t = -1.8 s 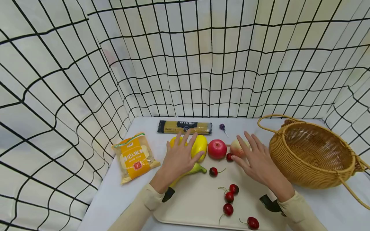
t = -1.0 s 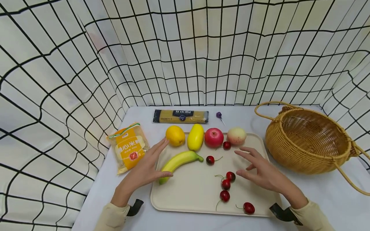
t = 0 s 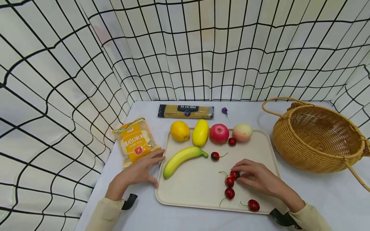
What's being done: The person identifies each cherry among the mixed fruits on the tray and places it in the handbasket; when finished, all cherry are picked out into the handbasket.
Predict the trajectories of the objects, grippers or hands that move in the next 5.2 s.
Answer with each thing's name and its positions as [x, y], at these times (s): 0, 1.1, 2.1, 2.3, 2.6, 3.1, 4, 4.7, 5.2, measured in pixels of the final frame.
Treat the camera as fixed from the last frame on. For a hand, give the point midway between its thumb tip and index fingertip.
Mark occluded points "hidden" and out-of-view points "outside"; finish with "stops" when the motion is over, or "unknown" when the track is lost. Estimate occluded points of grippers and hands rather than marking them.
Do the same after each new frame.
red cherry: [235, 174] [234, 174] [249, 146] [256, 134] [269, 119] [284, 106] [303, 122] hidden hidden
right hand: [226, 176] [226, 174] [243, 147] [250, 135] [262, 120] [276, 107] [293, 122] [284, 130] [284, 130]

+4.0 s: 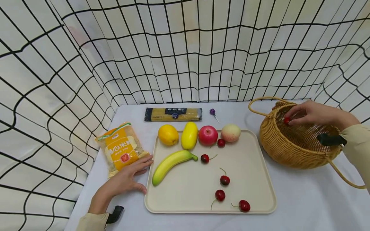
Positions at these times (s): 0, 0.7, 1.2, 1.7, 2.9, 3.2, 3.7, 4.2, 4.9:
red cherry: [287, 121] hidden hidden hidden hidden hidden [280, 129] stops
right hand: [278, 121] [270, 129] [270, 129] [271, 128] [234, 167] [220, 179] [216, 186] stops

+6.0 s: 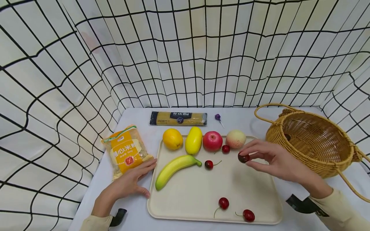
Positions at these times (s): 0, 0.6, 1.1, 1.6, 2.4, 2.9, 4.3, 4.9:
dark red cherry: [243, 157] [273, 119] [286, 110] [292, 129] hidden hidden [295, 137] [295, 137]
right hand: [236, 161] [267, 121] [281, 113] [284, 128] [284, 137] [284, 138] [297, 124] [254, 172]

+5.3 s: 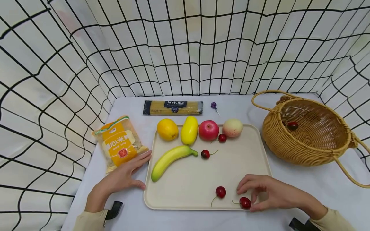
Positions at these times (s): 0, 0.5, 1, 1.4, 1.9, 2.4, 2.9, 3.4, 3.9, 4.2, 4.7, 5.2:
red cherry: [245, 203] [243, 203] [244, 201] [248, 186] [260, 162] [279, 126] [289, 108] [292, 116] hidden hidden hidden hidden
right hand: [237, 199] [235, 206] [236, 202] [240, 187] [254, 164] [273, 129] [282, 110] [282, 116] [277, 125] [275, 129] [275, 129] [276, 126]

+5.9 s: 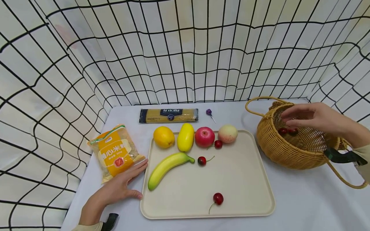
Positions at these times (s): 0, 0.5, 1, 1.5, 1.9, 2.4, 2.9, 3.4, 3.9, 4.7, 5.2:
red cherry: [218, 198] [218, 198] [218, 198] [218, 198] [217, 198] [217, 197] [222, 173] [235, 144] [249, 117] [284, 99] [280, 125]
right hand: [276, 121] [239, 167] [210, 193] [208, 200] [208, 201] [208, 198] [215, 175] [227, 147] [243, 120] [276, 101] [271, 126]

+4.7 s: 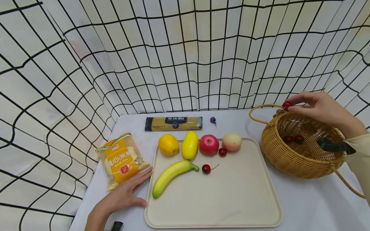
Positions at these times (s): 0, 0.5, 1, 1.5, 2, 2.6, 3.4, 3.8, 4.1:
red cherry: [287, 106] [285, 132] hidden hidden hidden hidden [281, 135] stops
right hand: [279, 108] [276, 132] [272, 138] [271, 137] [277, 126] [245, 135] [197, 168] stops

